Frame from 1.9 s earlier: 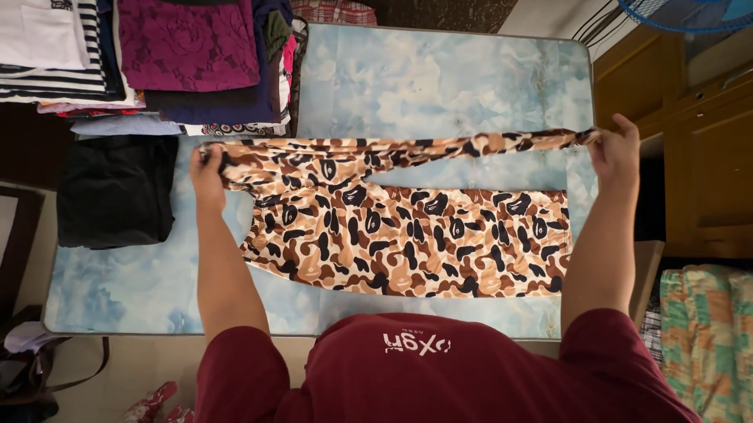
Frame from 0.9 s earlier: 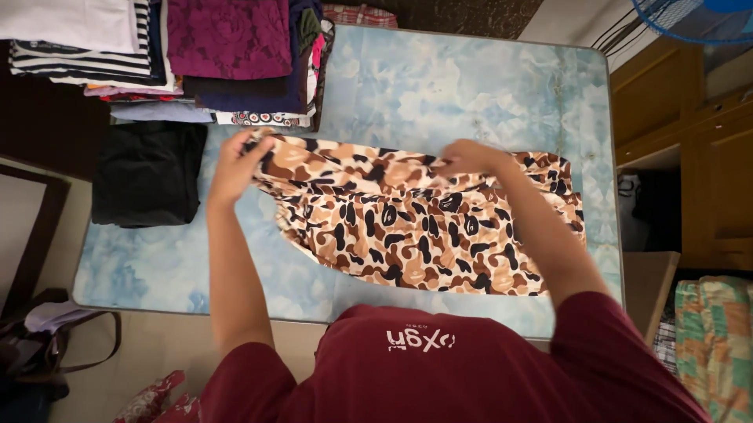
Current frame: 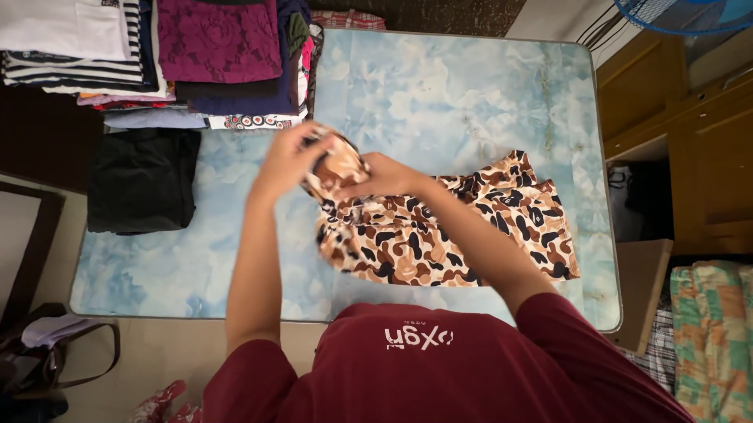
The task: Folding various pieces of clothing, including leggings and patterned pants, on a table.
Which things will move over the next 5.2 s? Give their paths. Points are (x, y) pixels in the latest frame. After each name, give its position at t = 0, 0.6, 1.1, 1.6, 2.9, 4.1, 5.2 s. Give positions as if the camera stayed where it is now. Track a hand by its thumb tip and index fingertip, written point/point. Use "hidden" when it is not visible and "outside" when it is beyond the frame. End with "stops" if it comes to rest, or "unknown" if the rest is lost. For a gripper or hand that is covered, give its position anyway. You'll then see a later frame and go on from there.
brown camouflage pants: (424, 226) (381, 214) (379, 212) (393, 228) (400, 187) (391, 236) (379, 207)
left hand: (332, 145)/(329, 141) (225, 138)/(227, 135) (191, 136)/(190, 137) (184, 181)/(189, 172) (267, 219)/(257, 223) (191, 220)/(192, 227) (300, 194)/(284, 183)
right hand: (347, 198)/(342, 183) (490, 180)/(500, 181) (495, 201)/(501, 185) (612, 192)/(622, 193) (522, 243)/(550, 252) (642, 218)/(652, 222) (453, 176)/(460, 167)

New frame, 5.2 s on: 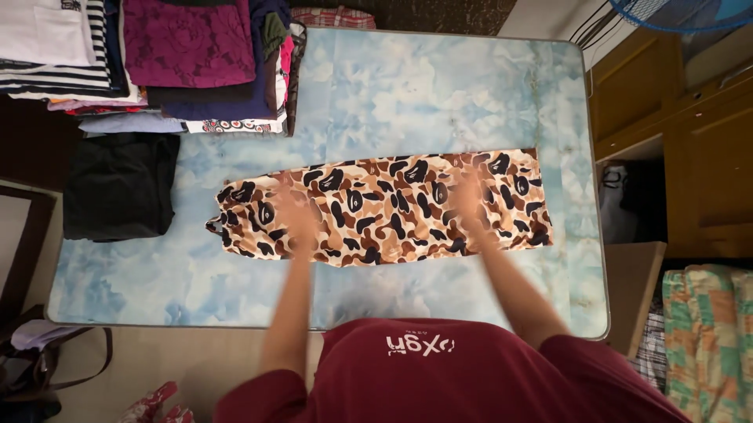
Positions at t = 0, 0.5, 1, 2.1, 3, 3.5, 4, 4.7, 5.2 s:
brown camouflage pants: (382, 209) (389, 202) (405, 206) (354, 199) (386, 197) (356, 198) (361, 207) (405, 143) (399, 188)
left hand: (301, 197)/(285, 187) (285, 220)/(275, 200) (273, 197)/(255, 177) (298, 177)/(297, 170) (336, 204)/(313, 179) (329, 189)/(324, 189) (377, 178)/(368, 137) (361, 156)/(355, 154) (366, 193)/(346, 175)
right hand: (458, 177)/(465, 167) (498, 184)/(511, 182) (555, 205)/(563, 209) (334, 229)/(339, 205) (440, 185)/(453, 173) (325, 252)/(329, 213) (374, 232)/(383, 224) (458, 185)/(446, 174) (426, 198)/(457, 192)

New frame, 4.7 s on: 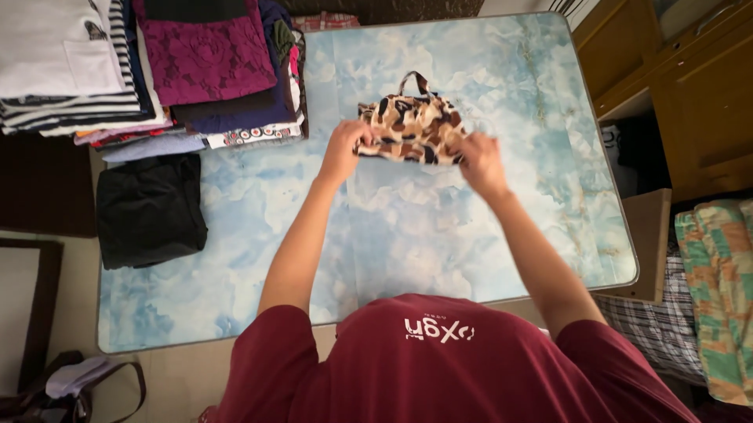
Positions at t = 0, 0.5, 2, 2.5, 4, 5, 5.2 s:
brown camouflage pants: (409, 129) (406, 179) (151, 199) (135, 208) hidden hidden hidden
left hand: (369, 148)/(364, 146) (375, 188)/(354, 174) (107, 226)/(102, 227) (152, 222)/(139, 204) outside outside outside
right hand: (465, 163)/(453, 153) (433, 185)/(462, 175) (184, 207)/(200, 187) (168, 254)/(164, 225) outside outside outside

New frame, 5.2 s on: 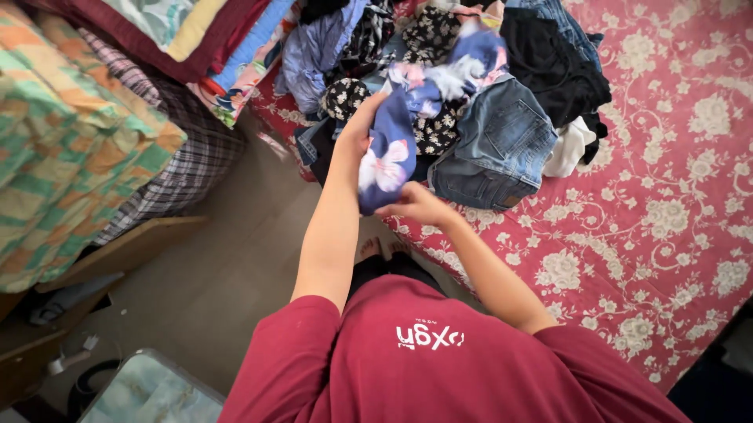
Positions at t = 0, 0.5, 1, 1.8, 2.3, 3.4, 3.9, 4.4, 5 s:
navy butterfly-print pants: (406, 106) (331, 108) (24, 373) outside outside outside outside outside outside
left hand: (387, 91)/(399, 90) (289, 126)/(295, 77) outside outside outside outside outside outside outside
right hand: (385, 211)/(381, 203) (360, 113)/(352, 95) (126, 311)/(121, 342) outside outside unknown

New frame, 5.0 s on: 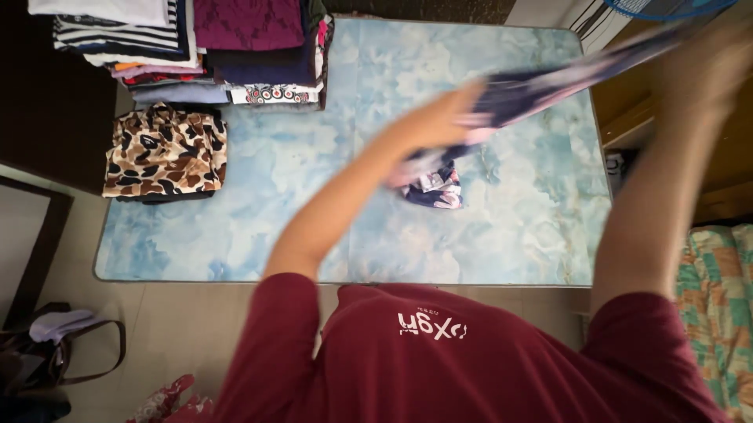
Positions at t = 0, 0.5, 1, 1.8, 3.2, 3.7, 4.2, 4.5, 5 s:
navy butterfly-print pants: (494, 112) (494, 70) (440, 168) (432, 172) (439, 143) (407, 159) (399, 165) (377, 155) (381, 100)
left hand: (477, 137)/(489, 81) (436, 103)/(435, 118) (318, 189)/(294, 175) (310, 180)/(296, 170) (251, 67)/(257, 69) (255, 114)/(269, 113) (230, 122)/(248, 124) (182, 95)/(210, 94) (157, 78)/(177, 78)
right hand: (626, 89)/(613, 81) (432, 14)/(423, 15) (441, 128)/(437, 116) (517, 136)/(519, 137) (605, 93)/(603, 104) (550, 153)/(557, 146) (527, 169)/(558, 179) (561, 139)/(554, 134) (617, 105)/(618, 105)

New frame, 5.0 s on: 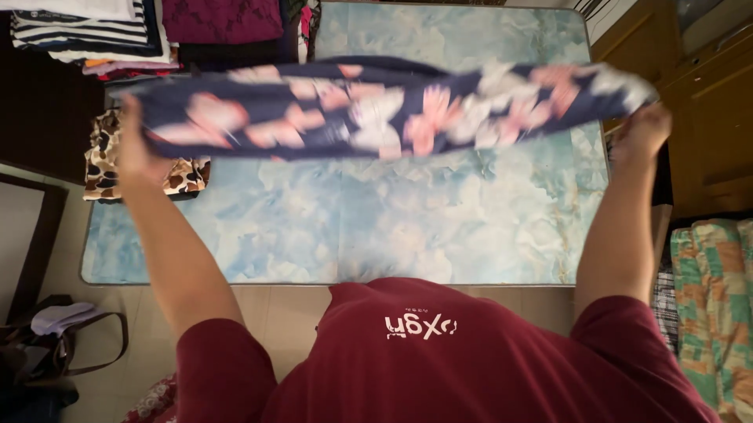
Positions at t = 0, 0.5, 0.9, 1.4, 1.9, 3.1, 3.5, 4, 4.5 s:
navy butterfly-print pants: (382, 112) (389, 154) (381, 150) (388, 81) (396, 82) (380, 207) (384, 183) (393, 160) (401, 141)
left hand: (132, 100)/(157, 96) (259, 177)/(247, 178) (216, 142)/(220, 142) (108, 37)/(124, 32) (112, 21)/(145, 24) (264, 140)/(249, 147) (220, 122)/(221, 118) (197, 109)/(173, 101) (180, 108)/(144, 91)
right hand: (644, 108)/(645, 108) (545, 151)/(562, 149) (556, 146)/(566, 150) (748, 47)/(724, 42) (683, 72)/(703, 66) (495, 130)/(513, 132) (576, 90)/(586, 78) (600, 105)/(611, 96) (668, 99)/(687, 81)

